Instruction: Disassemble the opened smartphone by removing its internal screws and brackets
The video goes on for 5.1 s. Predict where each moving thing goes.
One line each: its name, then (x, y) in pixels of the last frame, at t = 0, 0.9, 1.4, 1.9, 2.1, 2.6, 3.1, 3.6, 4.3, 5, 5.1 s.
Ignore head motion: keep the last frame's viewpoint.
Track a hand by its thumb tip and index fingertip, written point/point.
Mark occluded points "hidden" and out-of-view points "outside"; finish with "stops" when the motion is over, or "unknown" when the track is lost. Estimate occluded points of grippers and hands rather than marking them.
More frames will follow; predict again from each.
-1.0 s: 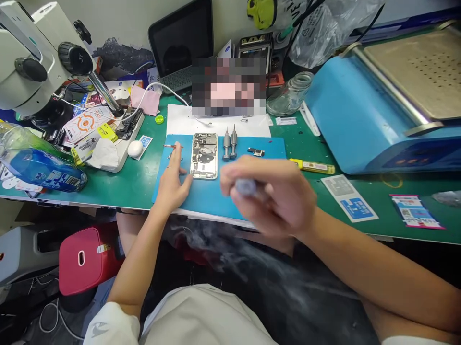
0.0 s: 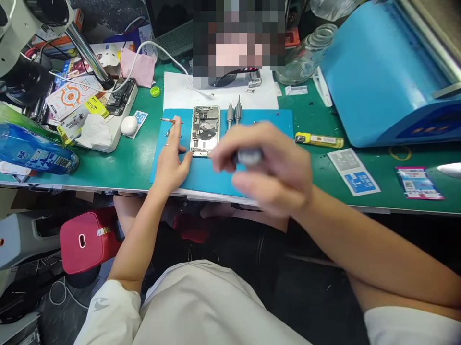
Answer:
dark grey precision screwdriver: (248, 156) (251, 103) (245, 107) (238, 113) (240, 111) (241, 106) (233, 103) stops
lit cigarette: (168, 120) (169, 120) (156, 125) (161, 124) (161, 124) (170, 122) stops
right hand: (232, 178)/(218, 166) (239, 98)/(246, 102) (232, 103)/(236, 110) (231, 103)/(227, 111) (234, 100)/(230, 109) (230, 104)/(229, 83) (216, 118)/(225, 79) (220, 120)/(223, 81) (220, 116)/(226, 78) (218, 119)/(220, 84) (218, 119)/(219, 85)

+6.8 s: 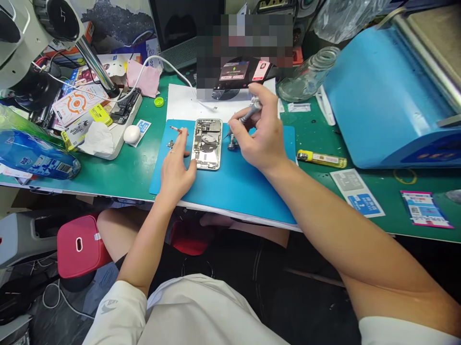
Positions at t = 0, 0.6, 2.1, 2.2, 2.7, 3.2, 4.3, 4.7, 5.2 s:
dark grey precision screwdriver: (247, 114) hidden hidden hidden hidden hidden (221, 132) (224, 139) (256, 108)
right hand: (231, 122)/(244, 85) (228, 131)/(212, 131) (229, 137)/(227, 144) (230, 138)/(227, 144) (229, 148)/(227, 150) (241, 119)/(235, 122) (236, 118)/(233, 123) (231, 138)/(219, 139) (247, 115)/(240, 116)

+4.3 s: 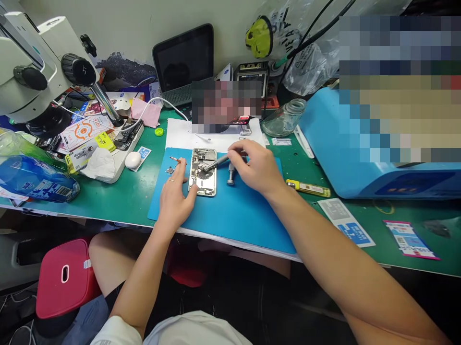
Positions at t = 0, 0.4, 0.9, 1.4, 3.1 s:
dark grey precision screwdriver: (218, 162) (221, 168) (248, 146) (237, 163) (231, 162)
right hand: (231, 151)/(228, 155) (227, 167)/(217, 167) (240, 151)/(234, 151) (230, 164)/(228, 161) (224, 166)/(219, 160)

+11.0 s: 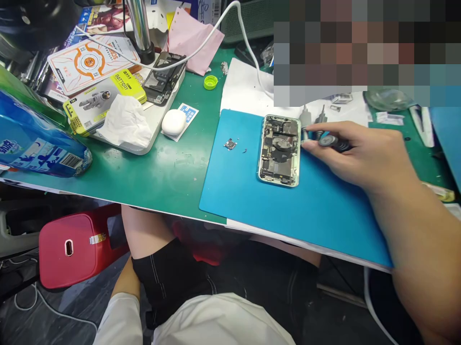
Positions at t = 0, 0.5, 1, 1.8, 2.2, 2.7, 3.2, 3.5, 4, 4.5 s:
dark grey precision screwdriver: (331, 141) (331, 141) (326, 134) (340, 126) (332, 133) (342, 130) (344, 132) (341, 131) stops
right hand: (304, 146)/(302, 131) (306, 145)/(302, 130) (310, 139)/(303, 133) (315, 135)/(316, 120) (311, 140)/(306, 127) (319, 137)/(315, 123) (323, 135)/(315, 125) (318, 135)/(312, 125) (323, 132)/(318, 121) (323, 134)/(313, 124)

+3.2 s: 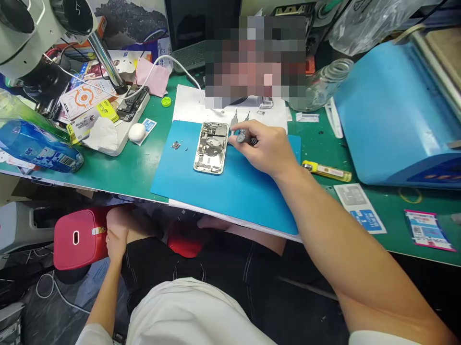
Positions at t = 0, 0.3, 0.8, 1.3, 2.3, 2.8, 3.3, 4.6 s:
dark grey precision screwdriver: (245, 137) (243, 137) (244, 133) (244, 135) (257, 124) (269, 118) (267, 116) hidden
blue plastic drink bottle: (40, 148) (40, 148) (40, 148) (40, 148) (40, 148) (40, 148) (40, 148) (122, 242)
left hand: (126, 227)/(110, 229) (125, 228)/(108, 230) (128, 227)/(112, 226) (130, 224)/(114, 224) (124, 232)/(105, 231) (122, 240)/(99, 234) (180, 202)/(187, 199) (130, 274)/(101, 203)
right hand: (232, 140)/(229, 134) (229, 140)/(227, 134) (232, 138)/(230, 130) (232, 139)/(228, 132) (245, 130)/(244, 101) (249, 125)/(266, 101) (250, 128)/(263, 104) (247, 171)/(227, 170)

